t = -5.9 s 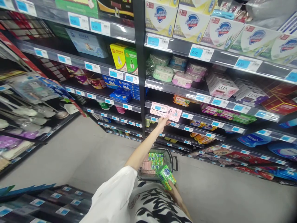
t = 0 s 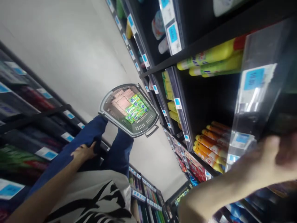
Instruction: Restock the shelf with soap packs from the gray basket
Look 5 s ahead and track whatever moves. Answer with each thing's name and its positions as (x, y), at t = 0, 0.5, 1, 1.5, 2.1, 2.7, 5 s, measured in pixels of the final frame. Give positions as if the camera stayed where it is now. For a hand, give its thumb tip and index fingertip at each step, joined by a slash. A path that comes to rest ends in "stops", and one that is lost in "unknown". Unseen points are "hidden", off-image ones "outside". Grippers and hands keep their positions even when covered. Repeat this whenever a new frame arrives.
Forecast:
green soap pack: hidden hidden hidden hidden hidden (136, 133) (21, 142)
left hand: (95, 151)/(92, 143) (96, 153)/(94, 140) (102, 138)/(101, 126) (103, 132)/(102, 121) (104, 132)/(103, 121) (102, 150)/(105, 142) unknown
right hand: (245, 147)/(273, 148) (132, 127)/(133, 125) (129, 107)/(134, 100) (126, 100)/(134, 94) (128, 104)/(132, 97) (146, 131)/(136, 133) (119, 137)/(102, 118)

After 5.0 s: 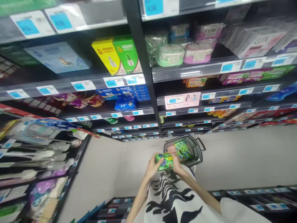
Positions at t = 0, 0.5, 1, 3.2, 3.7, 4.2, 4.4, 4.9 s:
green soap pack: (164, 162) (154, 158) (173, 158) hidden hidden hidden hidden hidden
left hand: (163, 158)/(160, 154) (149, 148)/(151, 153) (169, 148)/(168, 152) unknown
right hand: (169, 150)/(166, 153) (155, 155)/(158, 154) (175, 158)/(172, 157) unknown

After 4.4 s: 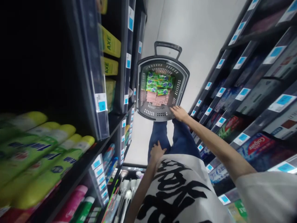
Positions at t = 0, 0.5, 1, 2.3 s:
green soap pack: (162, 92) (161, 89) (161, 94) (191, 120)
left hand: (166, 149)/(158, 142) (165, 134)/(155, 129) (166, 135)/(155, 130) (193, 131)/(181, 119)
right hand: (174, 114)/(170, 108) (159, 94)/(156, 90) (160, 94)/(163, 90) (189, 110)/(189, 108)

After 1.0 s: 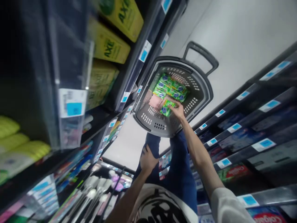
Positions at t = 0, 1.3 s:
green soap pack: (168, 107) (207, 183)
left hand: (157, 158)/(146, 146) (199, 186)/(189, 167)
right hand: (167, 107)/(171, 103) (207, 163)/(204, 153)

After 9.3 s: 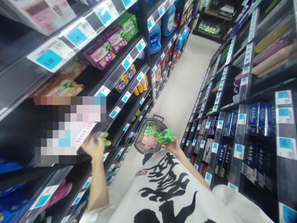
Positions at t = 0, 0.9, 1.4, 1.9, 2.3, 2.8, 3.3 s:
green soap pack: (165, 137) (150, 156) (161, 158) (160, 160) (156, 163) (158, 157) (155, 147)
right hand: (172, 136)/(165, 136) (158, 168)/(157, 151) (164, 150)/(158, 157) (163, 154)/(160, 155) (157, 159)/(158, 152) (153, 160)/(155, 148) (159, 154)/(160, 143)

